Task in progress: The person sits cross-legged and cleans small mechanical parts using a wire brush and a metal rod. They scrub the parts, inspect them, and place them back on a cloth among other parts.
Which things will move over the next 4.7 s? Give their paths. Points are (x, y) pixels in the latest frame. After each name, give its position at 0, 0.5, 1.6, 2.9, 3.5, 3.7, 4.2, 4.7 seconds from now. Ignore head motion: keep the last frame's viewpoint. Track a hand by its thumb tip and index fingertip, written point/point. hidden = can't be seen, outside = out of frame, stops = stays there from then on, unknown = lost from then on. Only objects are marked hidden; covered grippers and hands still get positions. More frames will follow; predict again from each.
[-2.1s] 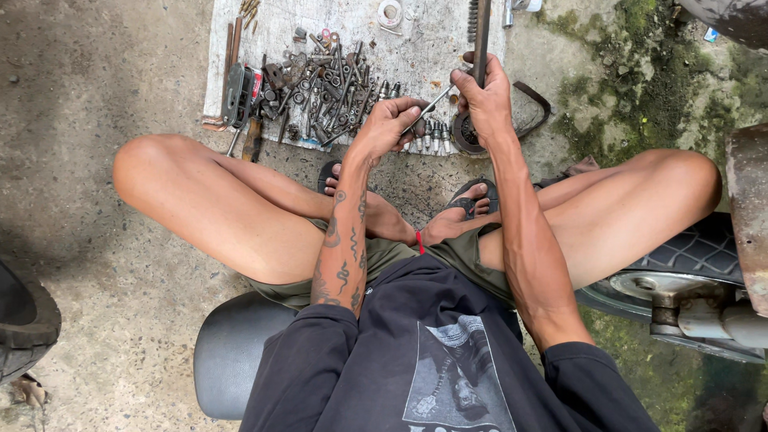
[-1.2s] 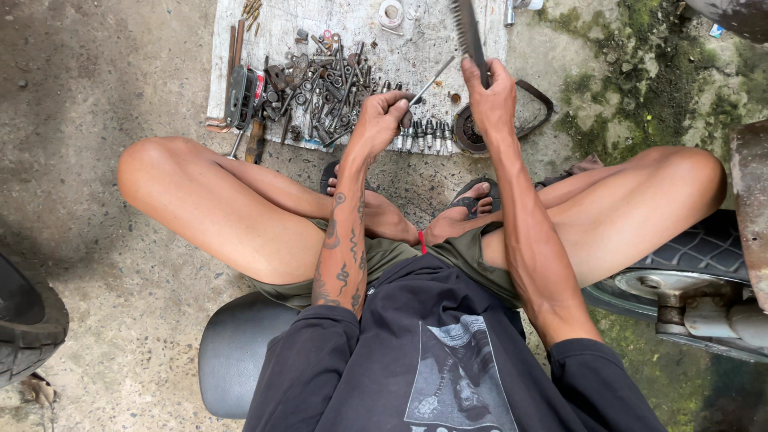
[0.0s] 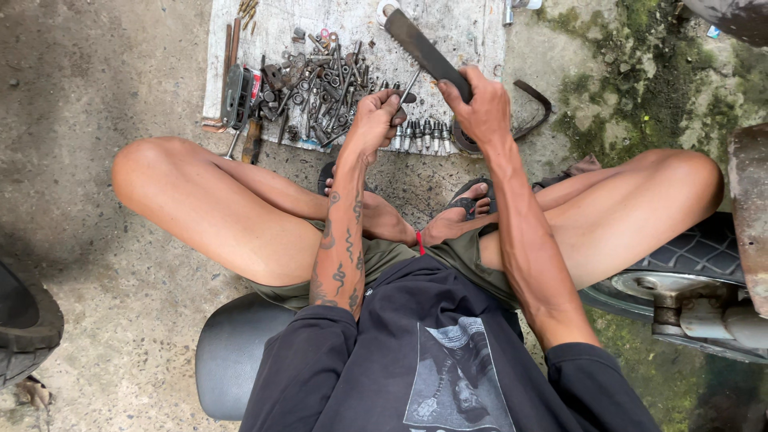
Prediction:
wire brush: (434, 60) (484, 45) (475, 43) (467, 47) (466, 39) (445, 48) (471, 45) (446, 50)
long thin metal rod: (402, 97) (423, 113) (421, 112) (420, 112) (398, 92) (411, 108) (419, 107) (406, 92)
left hand: (398, 96)/(406, 100) (417, 110)/(423, 115) (417, 108)/(425, 113) (414, 110)/(426, 116) (392, 98)/(403, 100) (407, 111)/(416, 113) (416, 105)/(425, 114) (398, 97)/(407, 108)
right hand: (442, 86)/(456, 82) (451, 69)/(459, 72) (451, 70)/(456, 75) (447, 76)/(455, 85) (465, 66)/(474, 72) (447, 69)/(456, 79) stops

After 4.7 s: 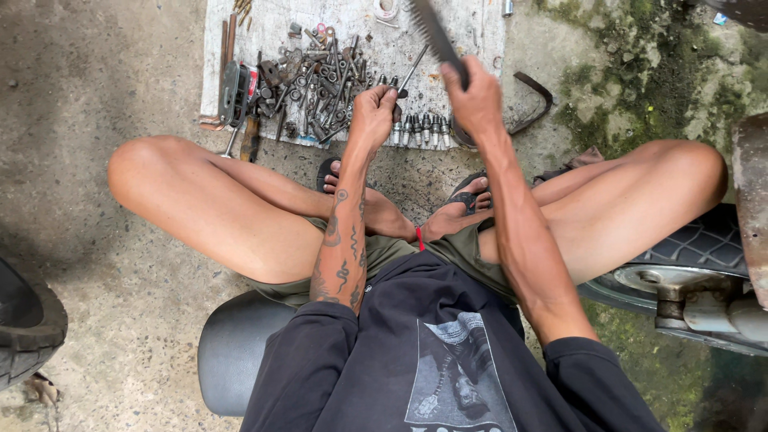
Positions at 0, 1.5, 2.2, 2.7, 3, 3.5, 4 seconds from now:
wire brush: (440, 42) (498, 92) stops
long thin metal rod: (401, 86) (413, 83) (444, 97) (447, 87) (451, 81) (437, 80) (433, 84)
left hand: (393, 91)/(402, 102) (397, 79)/(402, 71) (377, 68)/(383, 57) (376, 62)/(381, 48) (380, 59)/(384, 50) stops
right hand: (443, 66)/(449, 77) (416, 96)/(417, 81) (438, 101)/(442, 94) (439, 90)/(443, 78) (446, 86)/(450, 75) (441, 86)/(443, 82) (441, 84)/(441, 94)

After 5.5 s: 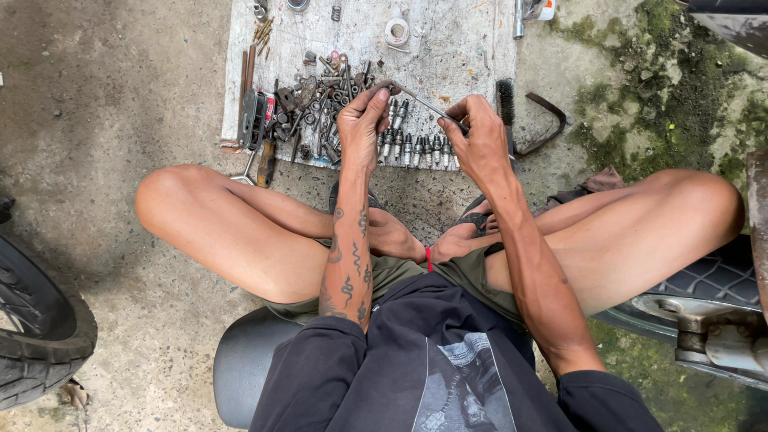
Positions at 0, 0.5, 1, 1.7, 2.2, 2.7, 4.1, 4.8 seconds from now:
long thin metal rod: (449, 116) (445, 122) (445, 123) (440, 123) (436, 126) (434, 134) (425, 131) (473, 110)
left hand: (387, 94)/(390, 83) (382, 93)/(381, 86) (383, 93)/(383, 87) (383, 92)/(385, 79) (383, 90)/(388, 77) (389, 100)/(392, 98) (394, 102)/(401, 97) (416, 112)/(417, 119)
right hand: (443, 120)/(452, 118) (438, 124)/(449, 124) (440, 124)/(450, 125) (437, 124)/(443, 128) (429, 128)/(437, 131) (429, 135)/(429, 133) (426, 131)/(423, 149) (472, 113)/(477, 121)

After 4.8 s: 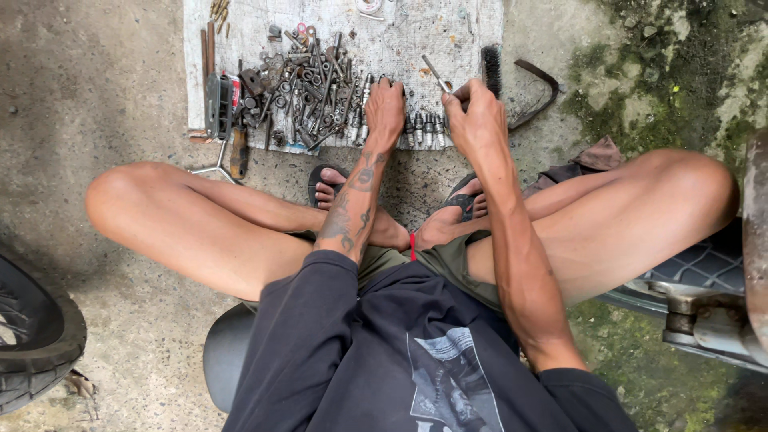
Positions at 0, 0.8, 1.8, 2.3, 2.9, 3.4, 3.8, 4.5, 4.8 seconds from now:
long thin metal rod: (449, 90) (416, 107) (424, 117) (424, 118) (421, 123) (423, 126) (419, 129) (409, 128) (403, 125)
left hand: (395, 89)/(396, 97) (361, 89)/(357, 89) (349, 103)/(350, 101) (348, 101)/(348, 91) (349, 103)/(351, 92) (350, 105)/(353, 92) (354, 105)/(358, 93) (354, 108)/(363, 93) (356, 108)/(364, 91)
right hand: (447, 94)/(455, 102) (414, 116)/(412, 108) (402, 116)/(399, 110) (400, 113)/(403, 113) (389, 126)/(399, 114) (396, 120)/(405, 119) (398, 118)/(404, 126) (387, 126)/(400, 122) (392, 116)/(397, 117)

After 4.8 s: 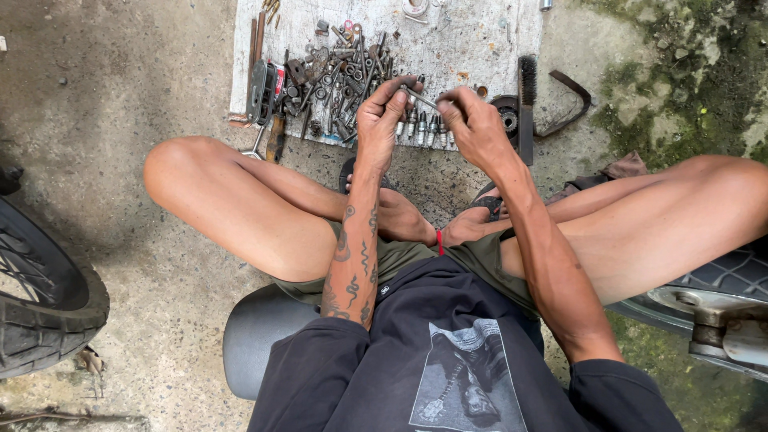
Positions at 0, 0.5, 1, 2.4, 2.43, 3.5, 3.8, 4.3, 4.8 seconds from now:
long thin metal rod: (448, 114) (421, 93) (430, 79) (360, 89) (358, 87) (372, 89) (362, 82) (356, 83) (355, 80)
small metal nut: hidden hidden hidden hidden hidden (467, 92) (459, 85) (445, 94) (434, 102)
left hand: (405, 93)/(413, 79) (351, 79)/(355, 67) (355, 78)/(357, 63) (364, 81)/(379, 77) (366, 81)/(377, 74) (374, 86)/(382, 81) (375, 81)/(382, 77) (388, 84)/(392, 80) (384, 85)/(387, 82)
right hand: (439, 103)/(441, 107) (456, 103)/(461, 111) (490, 74)/(489, 77) (432, 92)/(440, 89) (438, 82)/(442, 81) (474, 99)/(463, 87) (463, 91)/(460, 83) (444, 98)/(445, 94) (438, 102)/(435, 104)

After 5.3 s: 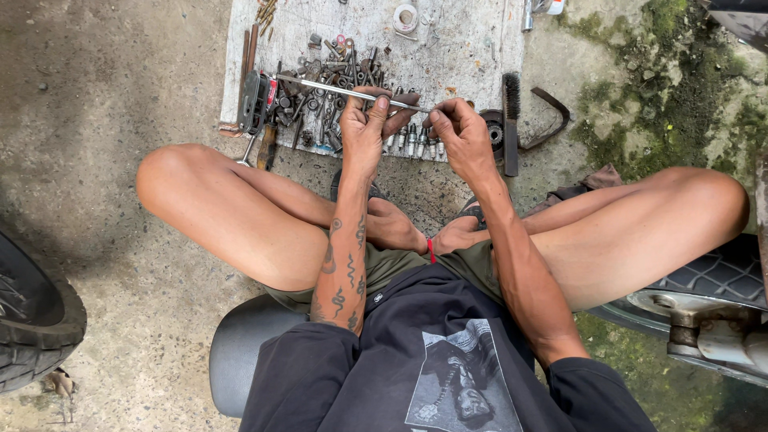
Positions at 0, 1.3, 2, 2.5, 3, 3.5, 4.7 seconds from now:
long thin metal rod: (353, 94) (364, 101) (391, 109) (393, 108) (372, 105) (368, 103) (363, 103)
small metal nut: (432, 112) (447, 100) (459, 97) (454, 99) (452, 98) stops
left hand: (385, 96)/(388, 94) (395, 98)/(398, 95) (403, 106)/(408, 103) (401, 108)/(405, 103) (398, 104)/(398, 102) (392, 102)/(393, 98) (389, 101)/(392, 99)
right hand: (433, 112)/(432, 114) (449, 103)/(451, 101) (457, 99)/(463, 93) (446, 108)/(460, 99) (449, 104)/(458, 98) (455, 102)/(448, 90) (453, 103)/(451, 86)

